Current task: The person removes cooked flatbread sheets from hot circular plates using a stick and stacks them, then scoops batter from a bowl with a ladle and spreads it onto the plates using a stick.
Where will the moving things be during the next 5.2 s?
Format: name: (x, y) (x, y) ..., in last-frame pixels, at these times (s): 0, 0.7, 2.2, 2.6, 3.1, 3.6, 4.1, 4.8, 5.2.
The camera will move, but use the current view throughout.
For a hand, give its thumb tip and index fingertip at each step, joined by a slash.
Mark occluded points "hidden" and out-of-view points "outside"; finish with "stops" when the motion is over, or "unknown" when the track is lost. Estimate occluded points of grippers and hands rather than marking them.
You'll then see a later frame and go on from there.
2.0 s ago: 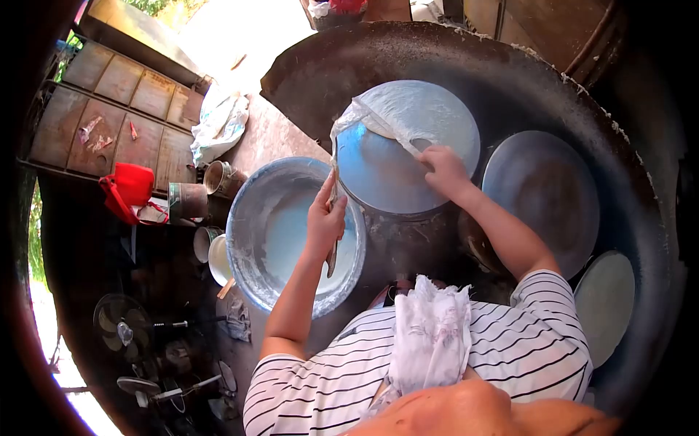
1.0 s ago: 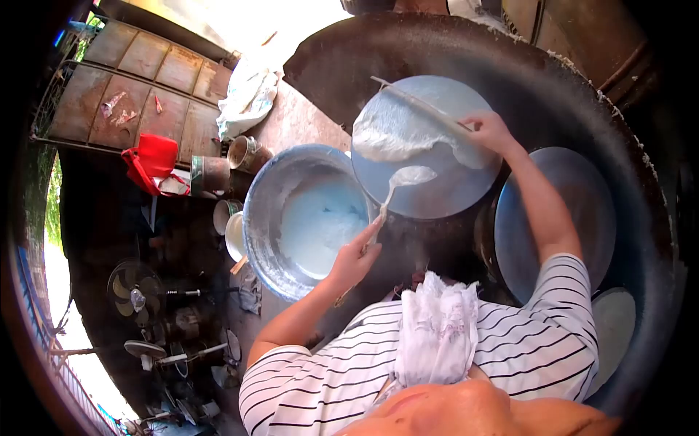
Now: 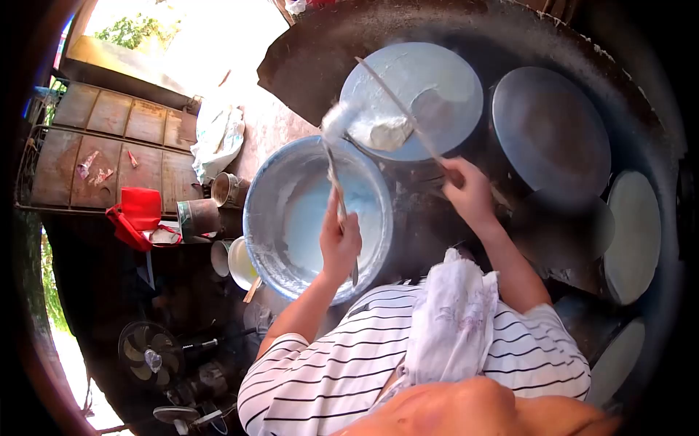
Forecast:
metal ladle: (337, 187) (248, 212) (366, 145) (400, 107) (402, 92) (380, 93) (395, 134) (297, 235) (374, 256)
long flat wooden stick: (424, 136) (330, 147) (470, 128) (473, 105) (485, 120) (456, 115) (430, 173) (431, 191) (560, 262)
left hand: (353, 218)/(333, 188) (266, 240)/(249, 210) (379, 179)/(360, 142) (413, 135)/(393, 102) (401, 103)/(403, 76) (382, 85)/(372, 95) (398, 127)/(395, 134) (297, 226)/(296, 234) (373, 248)/(382, 260)
right hand: (450, 182)/(444, 165) (337, 169)/(341, 161) (473, 166)/(468, 167) (481, 127)/(481, 117) (498, 163)/(497, 146) (482, 143)/(476, 130) (432, 193)/(429, 182) (447, 221)/(447, 205) (518, 323)/(527, 316)

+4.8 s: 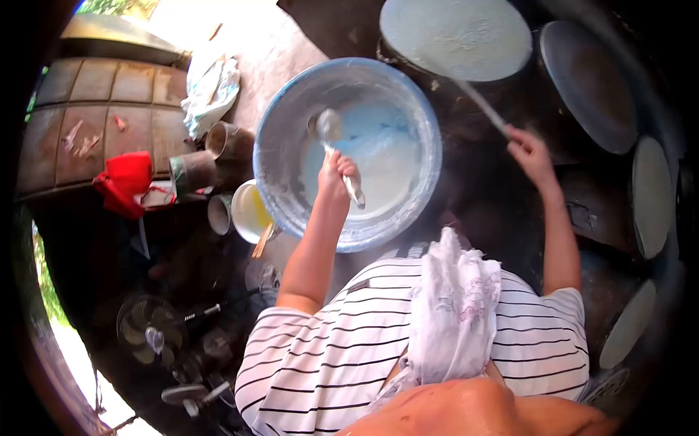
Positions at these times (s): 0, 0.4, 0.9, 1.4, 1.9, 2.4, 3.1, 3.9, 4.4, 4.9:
metal ladle: (336, 159) (422, 187) hidden hidden hidden hidden hidden hidden hidden hidden
long flat wooden stick: (491, 114) (610, 199) (654, 207) hidden hidden hidden (638, 361) hidden outside outside
thin round flatbread sheet: (651, 196) (651, 196) (651, 196) (666, 198) (669, 195) (653, 195) (626, 326) (640, 335) (629, 388) outside
thin round flatbread sheet: (627, 324) (627, 324) (627, 324) (627, 324) (627, 324) (627, 324) (631, 324) (637, 325) (631, 378) outside
left hand: (336, 148)/(335, 158) (422, 177)/(429, 191) (618, 221)/(631, 210) (673, 206)/(675, 199) unknown
right hand: (509, 147)/(507, 130) (575, 259)/(581, 253) (648, 249)/(648, 245) unknown

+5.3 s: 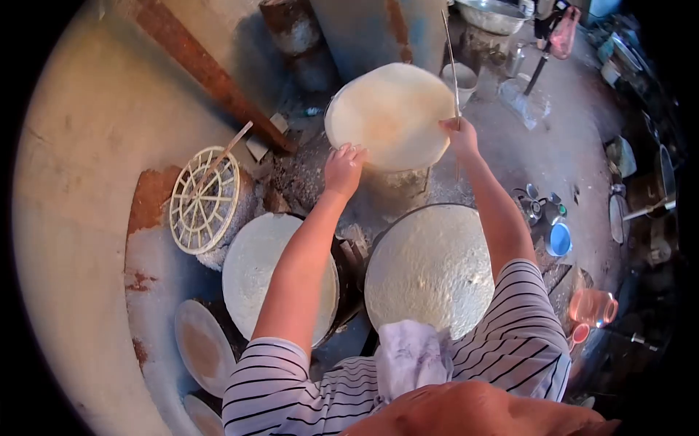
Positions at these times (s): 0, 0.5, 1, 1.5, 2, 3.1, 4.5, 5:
long flat wooden stick: (454, 87) (350, 318) outside outside outside hidden outside outside
left hand: (360, 159)/(364, 149) (284, 362)/(277, 351) outside outside outside unknown
right hand: (447, 125)/(445, 122) (450, 133)/(446, 129) outside outside outside unknown

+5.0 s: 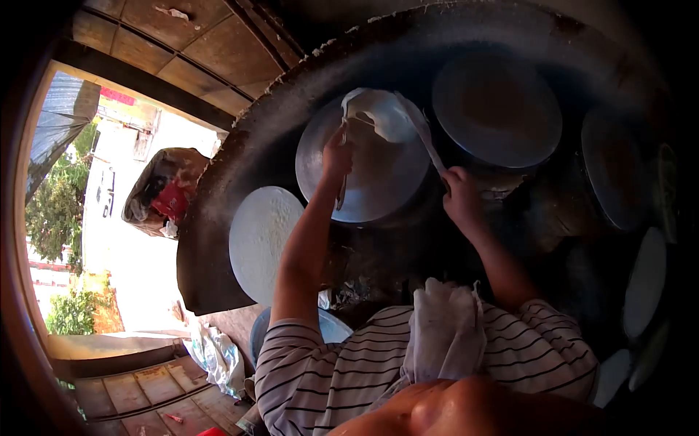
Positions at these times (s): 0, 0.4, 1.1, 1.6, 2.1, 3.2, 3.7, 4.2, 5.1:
metal ladle: (344, 142) (329, 139) (297, 179) (316, 192) (308, 188) (358, 235) (299, 266) (271, 338) (341, 222)
long flat wooden stick: (430, 147) (394, 140) (371, 134) (363, 133) (359, 143) (380, 153) (432, 180) (388, 248) (454, 197)
left hand: (351, 155)/(346, 139) (333, 152)/(330, 134) (294, 186)/(291, 172) (324, 197)/(302, 189) (325, 189)/(299, 189) (374, 238)/(350, 232) (327, 274)/(290, 264) (294, 351)/(262, 328) (363, 243)/(333, 218)
right hand: (449, 189)/(442, 172) (412, 181)/(407, 166) (399, 157)/(388, 150) (390, 142)/(379, 142) (394, 147)/(382, 150) (422, 134)/(405, 138) (475, 187)/(464, 183) (392, 261)/(391, 247) (475, 214)/(466, 206)

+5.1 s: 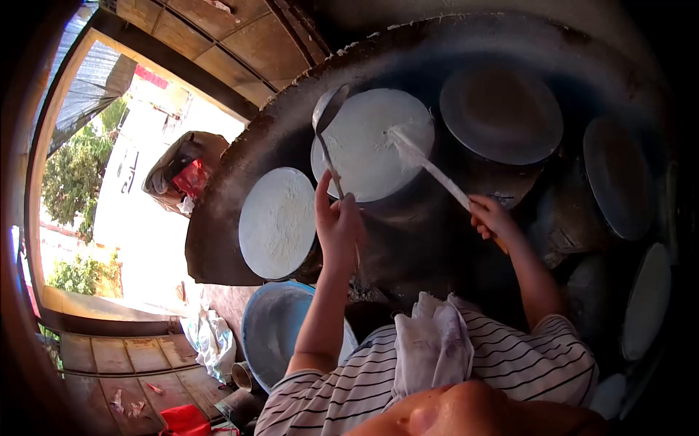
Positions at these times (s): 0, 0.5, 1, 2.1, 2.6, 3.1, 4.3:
metal ladle: (334, 177) (372, 146) (376, 174) (544, 109) (511, 81) (467, 88) (491, 121)
long flat wooden stick: (448, 183) (435, 152) (425, 187) (562, 144) (544, 124) (552, 110) (518, 95)
left hand: (351, 195)/(329, 174) (365, 135)/(365, 142) (375, 167)/(375, 167) (540, 109)/(540, 114) (513, 95)/(510, 83) (471, 97)/(468, 84) (499, 131)/(487, 112)
right hand: (467, 199)/(460, 194) (461, 173)/(458, 159) (441, 210)/(439, 201) (558, 170)/(564, 158) (539, 160)/(541, 148) (566, 143)/(562, 131) (540, 120)/(532, 115)

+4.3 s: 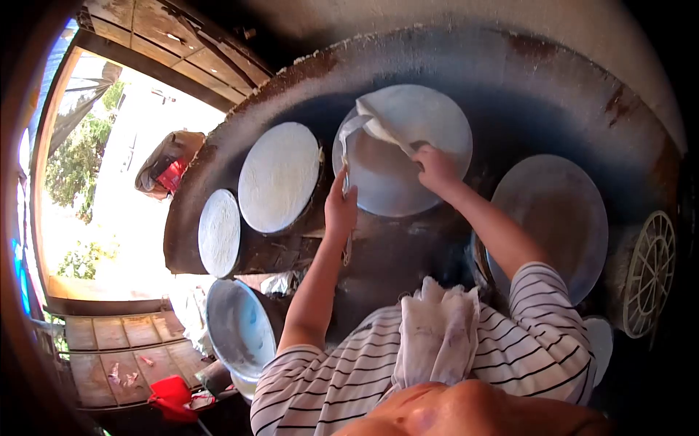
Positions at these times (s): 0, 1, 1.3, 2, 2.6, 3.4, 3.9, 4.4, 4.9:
metal ladle: (345, 180) (379, 234) (339, 244) (313, 242) (217, 252) (277, 228) (355, 190) (341, 158) (354, 172)
long flat wooden stick: (399, 140) (397, 148) (426, 175) (426, 218) (363, 231) (419, 210) (451, 163) (445, 194) (434, 206)
left hand: (352, 191)/(343, 169) (376, 265)/(374, 239) (346, 267)/(339, 244) (321, 265)/(312, 243) (227, 272)/(218, 248) (284, 254)/(274, 224) (357, 226)/(348, 190) (340, 159)/(351, 142) (356, 152)/(349, 164)
right hand: (424, 168)/(415, 162) (445, 159)/(432, 154) (485, 174)/(468, 165) (442, 253)/(440, 242) (356, 247)/(363, 241) (421, 239)/(425, 226) (461, 180)/(462, 168) (450, 235)/(455, 220) (451, 241)/(453, 227)

